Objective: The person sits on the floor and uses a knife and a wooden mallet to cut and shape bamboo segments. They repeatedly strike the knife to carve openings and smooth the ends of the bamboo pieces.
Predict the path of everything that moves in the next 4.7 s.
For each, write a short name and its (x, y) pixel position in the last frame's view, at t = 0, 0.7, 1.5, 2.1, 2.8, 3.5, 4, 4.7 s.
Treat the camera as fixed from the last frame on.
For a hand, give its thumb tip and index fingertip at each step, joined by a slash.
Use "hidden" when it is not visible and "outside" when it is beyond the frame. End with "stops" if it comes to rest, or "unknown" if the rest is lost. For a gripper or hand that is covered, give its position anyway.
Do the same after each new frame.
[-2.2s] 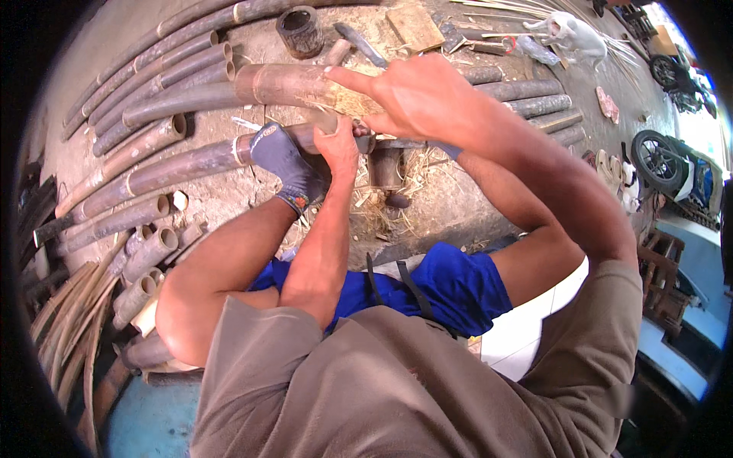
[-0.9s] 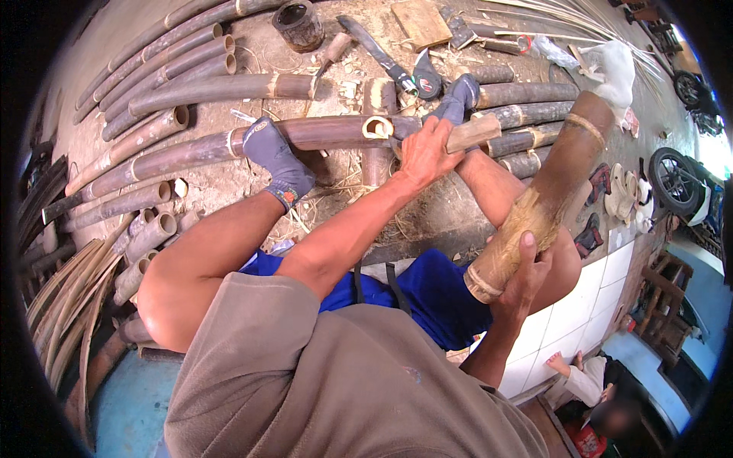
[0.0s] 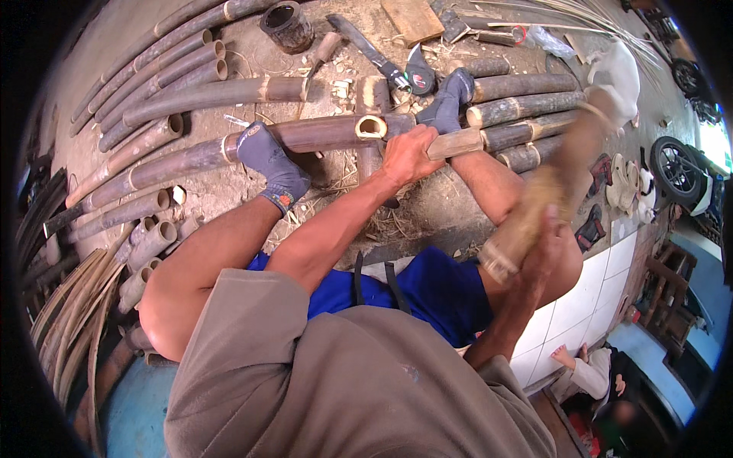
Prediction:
wooden-handled carving knife: (447, 145) (340, 90) (314, 122) (464, 137) (409, 212) (404, 206) (395, 204) (396, 218)
thick worn bamboo mallet: (547, 189) (489, 173) (314, 91) (516, 88) (513, 170) (438, 195) stops
left hand: (442, 158)/(434, 141) (362, 96)/(349, 90) (329, 116)/(335, 121) (470, 158)/(459, 136) (399, 228)/(392, 210) (380, 156)/(373, 118) (367, 154)/(360, 120) (363, 156)/(355, 118)
right hand: (535, 202)/(532, 190) (486, 192)/(502, 168) (325, 123)/(289, 56) (505, 123)/(553, 65) (537, 215)/(558, 203) (580, 213)/(598, 210) (406, 203)/(413, 191) (391, 206)/(390, 204)

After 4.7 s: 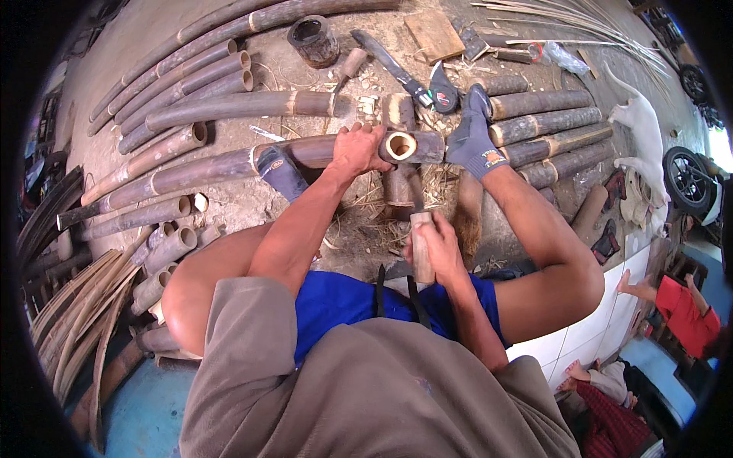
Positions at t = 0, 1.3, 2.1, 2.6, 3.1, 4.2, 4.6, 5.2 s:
wooden-handled carving knife: (421, 232) (437, 166) (361, 162) (369, 165) (422, 199) (358, 158) (426, 198) (418, 67)
left hand: (388, 171)/(380, 133) (418, 157)/(387, 138) (391, 153)/(377, 134) (393, 154)/(382, 131) (412, 160)/(383, 135) (372, 150)/(361, 139) (421, 123)/(407, 105) (402, 61)/(420, 93)
right hand: (417, 221)/(415, 219) (428, 176)/(433, 177) (374, 174)/(373, 178) (383, 136)/(379, 143) (406, 184)/(415, 186) (380, 128)/(371, 137) (403, 166)/(417, 151) (411, 48)/(416, 48)

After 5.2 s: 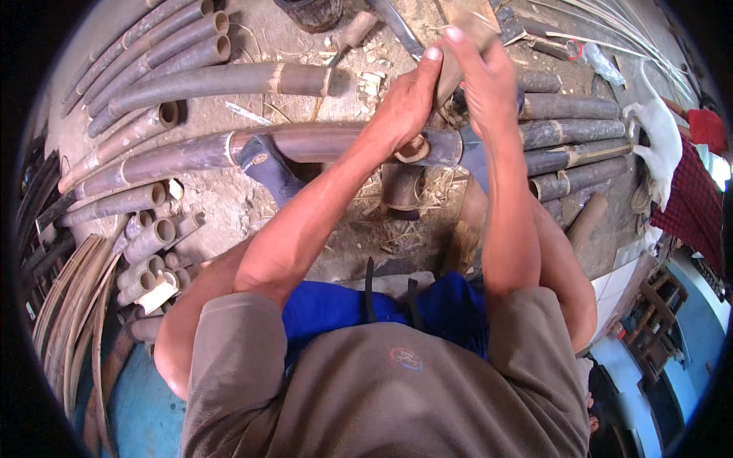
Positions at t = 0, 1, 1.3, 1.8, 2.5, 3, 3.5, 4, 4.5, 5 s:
wooden-handled carving knife: (454, 63) (474, 144) (449, 63) (444, 72) (406, 70) (480, 108) (474, 150) (367, 90) (455, 65) (319, 142)
left hand: (431, 49)/(441, 84) (488, 115)/(458, 151) (430, 71)/(415, 107) (429, 73)/(420, 108) (389, 70)/(423, 107) (456, 98)/(439, 137) (482, 129)/(449, 159) (370, 113)/(389, 127) (426, 67)/(418, 104) (352, 127)/(374, 120)
right hand: (448, 35)/(450, 30) (498, 102)/(486, 105) (430, 42)/(430, 48) (435, 41)/(432, 47) (376, 51)/(382, 53) (466, 75)/(462, 83) (495, 106)/(487, 109) (325, 89)/(332, 90) (438, 43)/(439, 48) (305, 143)/(311, 122)

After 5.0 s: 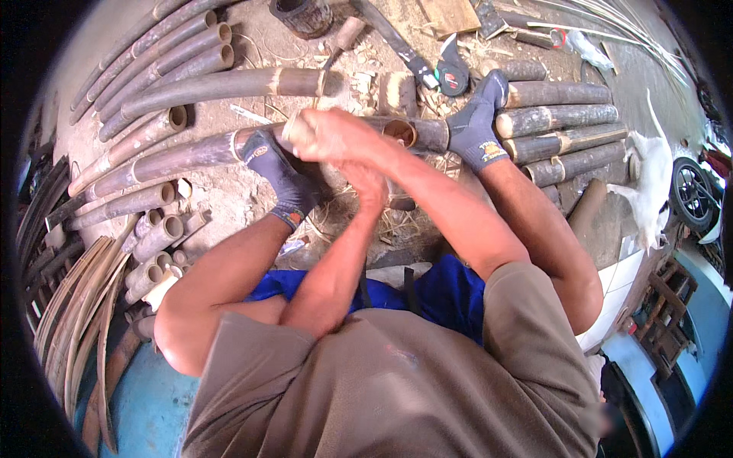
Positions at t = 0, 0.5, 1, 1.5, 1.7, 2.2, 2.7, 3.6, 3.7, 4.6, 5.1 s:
wooden-handled carving knife: (315, 137) (370, 80) (432, 84) (464, 142) (436, 87) (337, 109) (470, 99) (341, 112) (402, 85) (362, 200) (437, 194)
left hand: (344, 122)/(366, 116) (355, 72)/(398, 87) (427, 68)/(433, 116) (469, 132)/(432, 152) (441, 78)/(416, 118) (339, 115)/(369, 116) (457, 94)/(435, 138) (358, 121)/(383, 124) (388, 96)/(406, 123) (403, 161)/(389, 112) (419, 149)/(385, 116)
right hand: (301, 138)/(307, 119) (326, 68)/(336, 67) (412, 44)/(416, 49) (486, 104)/(480, 110) (447, 53)/(445, 57) (297, 110)/(304, 101) (470, 76)/(467, 85) (310, 108)/(322, 88) (375, 75)/(404, 46) (371, 168)/(376, 164) (414, 175)/(419, 168)

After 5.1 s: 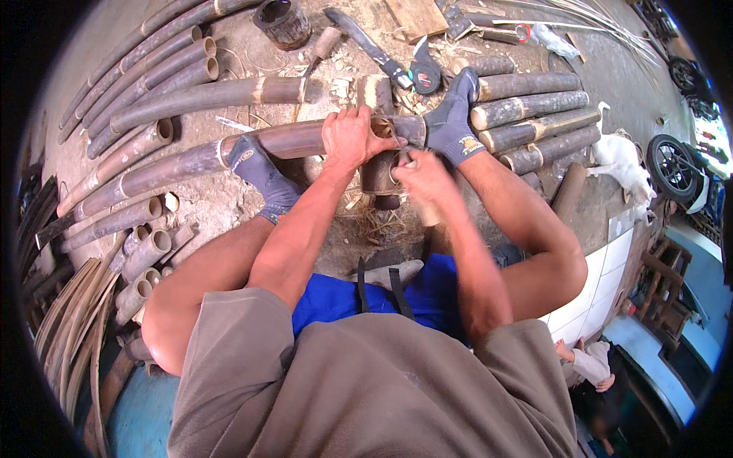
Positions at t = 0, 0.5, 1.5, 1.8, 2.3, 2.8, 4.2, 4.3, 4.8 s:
wooden-handled carving knife: (419, 189) (373, 204) (442, 162) (422, 143) (360, 193) (376, 198) (413, 133) (404, 130) (355, 190)
left hand: (398, 146)/(364, 118) (389, 149)/(366, 116) (393, 130)/(367, 120) (385, 141)/(363, 123) (364, 148)/(360, 113) (362, 151)/(361, 114) (388, 138)/(358, 121) (383, 141)/(357, 122) (359, 149)/(346, 117)
right hand: (395, 171)/(401, 166) (375, 171)/(376, 176) (411, 148)/(416, 154) (404, 159)/(411, 158) (349, 160)/(354, 162) (353, 172)/(360, 178) (411, 152)/(416, 143) (408, 150)/(413, 142) (348, 154)/(349, 161)

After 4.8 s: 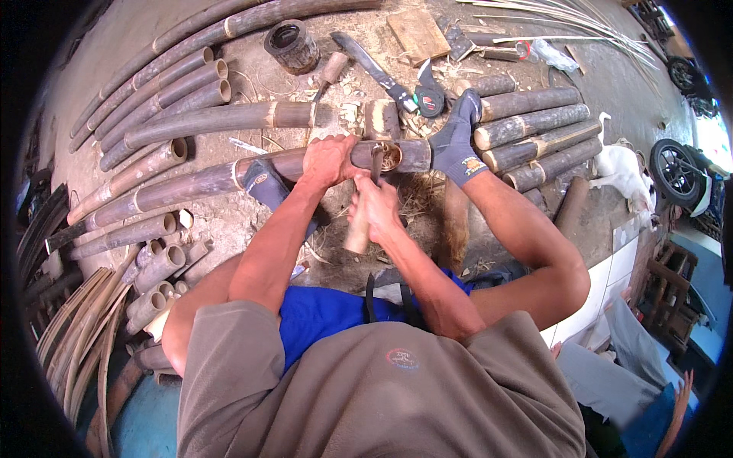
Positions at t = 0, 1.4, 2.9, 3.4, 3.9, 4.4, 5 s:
wooden-handled carving knife: (364, 212) (450, 157) (424, 121) (450, 158) (363, 87) (309, 170) (365, 105)
left hand: (367, 171)/(354, 140) (440, 128)/(425, 117) (426, 100)/(422, 141) (454, 152)/(423, 171) (344, 104)/(369, 126) (345, 152)/(351, 144) (362, 104)/(359, 115)
right hand: (357, 177)/(358, 183) (439, 141)/(431, 142) (421, 74)/(421, 82) (474, 133)/(463, 142) (340, 74)/(346, 81) (295, 186)/(297, 168) (340, 77)/(343, 84)

